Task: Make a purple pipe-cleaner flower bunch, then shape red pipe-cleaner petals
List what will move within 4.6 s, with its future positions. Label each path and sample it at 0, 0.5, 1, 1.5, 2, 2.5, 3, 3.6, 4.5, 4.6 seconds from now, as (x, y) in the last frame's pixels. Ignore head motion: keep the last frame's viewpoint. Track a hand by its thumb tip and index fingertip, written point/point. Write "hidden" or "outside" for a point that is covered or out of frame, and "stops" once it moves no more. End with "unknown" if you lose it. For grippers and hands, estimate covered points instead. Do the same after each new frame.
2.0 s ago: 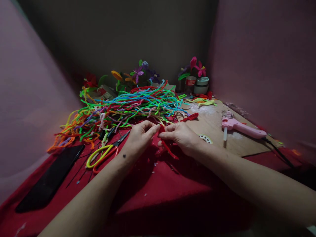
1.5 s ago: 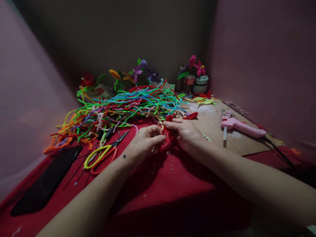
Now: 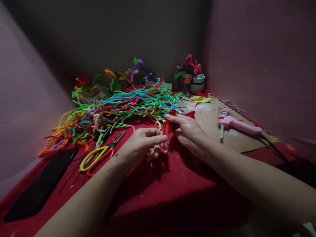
red pipe-cleaner petal: (168, 127) (169, 127) (169, 127) (168, 127) (169, 128) (165, 126) (162, 125) (160, 126) (158, 126) (157, 126)
left hand: (167, 138)/(164, 143) (166, 142)/(164, 145) (168, 138)/(165, 145) (167, 141)/(165, 145) (165, 137)/(166, 133) (163, 136)/(167, 138) (157, 133)/(160, 134) (157, 137)/(157, 140) (158, 140)/(158, 142) (158, 140)/(159, 143)
right hand: (166, 116)/(172, 118) (168, 116)/(172, 115) (167, 116)/(172, 114) (167, 117)/(172, 115) (167, 117)/(172, 116) (164, 123)/(166, 124) (164, 133)/(165, 128) (162, 136)/(161, 132) (157, 134)/(161, 135) (155, 134)/(161, 135)

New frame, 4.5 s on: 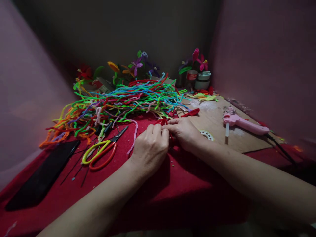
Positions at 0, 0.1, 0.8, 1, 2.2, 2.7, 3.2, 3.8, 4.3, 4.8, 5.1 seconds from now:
red pipe-cleaner petal: (162, 122) (162, 122) (163, 119) (164, 121) (168, 121) (168, 121) (166, 124) (159, 118) (162, 116) (163, 115) (164, 115)
left hand: (162, 135)/(162, 137) (162, 136)/(163, 138) (166, 126)/(160, 128) (167, 127)/(161, 130) (164, 137)/(162, 141) (167, 129)/(170, 132) (166, 125)/(164, 129) (160, 125)/(159, 125) (163, 126)/(162, 125) (164, 126)/(163, 124) (165, 127)/(165, 123)
right hand: (161, 129)/(165, 130) (160, 129)/(166, 130) (161, 128)/(164, 125) (163, 130)/(165, 127) (168, 119)/(171, 121) (164, 120)/(170, 120) (163, 121)/(168, 123) (163, 122)/(166, 126) (164, 119)/(166, 123) stops

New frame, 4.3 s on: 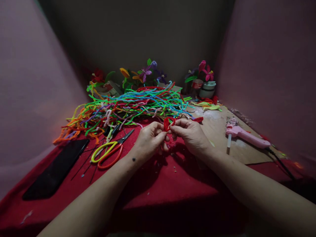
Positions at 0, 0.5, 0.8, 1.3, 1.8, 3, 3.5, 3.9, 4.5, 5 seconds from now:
red pipe-cleaner petal: (168, 124) (169, 123) (170, 123) (170, 123) (169, 125) (171, 127) (172, 125) (167, 130) (165, 130) (163, 133)
left hand: (169, 133)/(168, 132) (170, 134)/(168, 131) (171, 134)/(170, 130) (171, 134)/(170, 130) (169, 131)/(168, 133) (171, 134)/(169, 136) (172, 135)/(164, 138) (168, 130)/(168, 130) (165, 126)/(163, 129) (164, 128)/(164, 133)
right hand: (171, 127)/(172, 131) (172, 127)/(173, 131) (172, 126)/(174, 129) (171, 127)/(173, 128) (171, 128)/(173, 128) (172, 124)/(170, 129) (168, 129)/(166, 133) (163, 137)/(166, 146) (165, 134)/(163, 146) (165, 138)/(164, 147)

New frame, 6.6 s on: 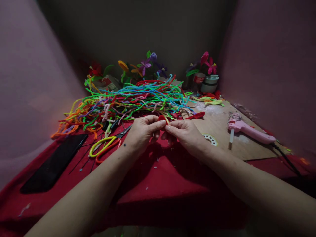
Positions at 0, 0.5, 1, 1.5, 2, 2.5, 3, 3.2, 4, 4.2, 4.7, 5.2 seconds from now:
red pipe-cleaner petal: (162, 121) (161, 120) (163, 121) (163, 122) (164, 123) (165, 127) (163, 127) (163, 128) (163, 132) stops
left hand: (166, 122)/(163, 127) (167, 121)/(165, 127) (171, 123)/(167, 129) (170, 124)/(167, 128) (172, 126)/(167, 130) (168, 125)/(167, 126) (166, 120)/(165, 123) (163, 120)/(163, 124) (164, 126)/(161, 128) stops
right hand: (163, 127)/(163, 135) (165, 127)/(166, 130) (169, 128)/(165, 133) (167, 129)/(168, 132) (166, 131)/(168, 133) (164, 132)/(165, 137) (163, 131)/(167, 137) (162, 133)/(167, 138) (163, 137)/(169, 144) stops

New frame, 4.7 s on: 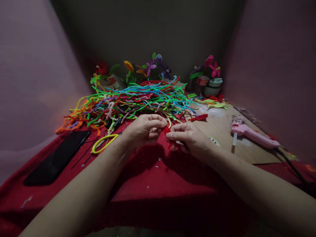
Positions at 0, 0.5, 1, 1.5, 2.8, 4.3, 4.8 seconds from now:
red pipe-cleaner petal: (166, 132) (167, 132) (167, 128) (169, 128) (167, 127) (174, 125) (177, 121)
left hand: (168, 125)/(165, 125) (169, 125)/(165, 127) (162, 121)/(160, 118) (170, 123)/(167, 127) (167, 118)/(165, 121) (170, 128)/(168, 133) (176, 129)/(174, 126)
right hand: (166, 136)/(173, 142) (166, 138)/(174, 143) (166, 136)/(174, 143) (167, 134)/(174, 139) (165, 134)/(175, 140) (168, 128)/(172, 132) (173, 126)/(178, 130)

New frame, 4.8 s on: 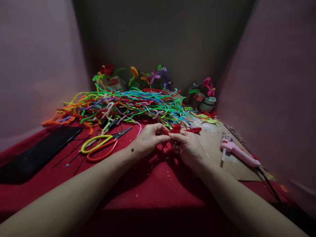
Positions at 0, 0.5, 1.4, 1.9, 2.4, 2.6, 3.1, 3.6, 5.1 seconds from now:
left hand: (173, 138)/(171, 135) (169, 139)/(165, 143) (168, 139)/(165, 144) (167, 138)/(166, 141) (167, 139)/(161, 142) (166, 139)/(160, 142) (166, 140)/(163, 143) (168, 140)/(163, 143) (168, 138)/(167, 136)
right hand: (170, 135)/(174, 140) (171, 130)/(170, 140) (168, 132)/(169, 139) (168, 134)/(168, 137) (170, 130)/(170, 136) (173, 127)/(171, 125) (174, 127)/(174, 129) (175, 127)/(176, 130) (168, 136)/(168, 137)

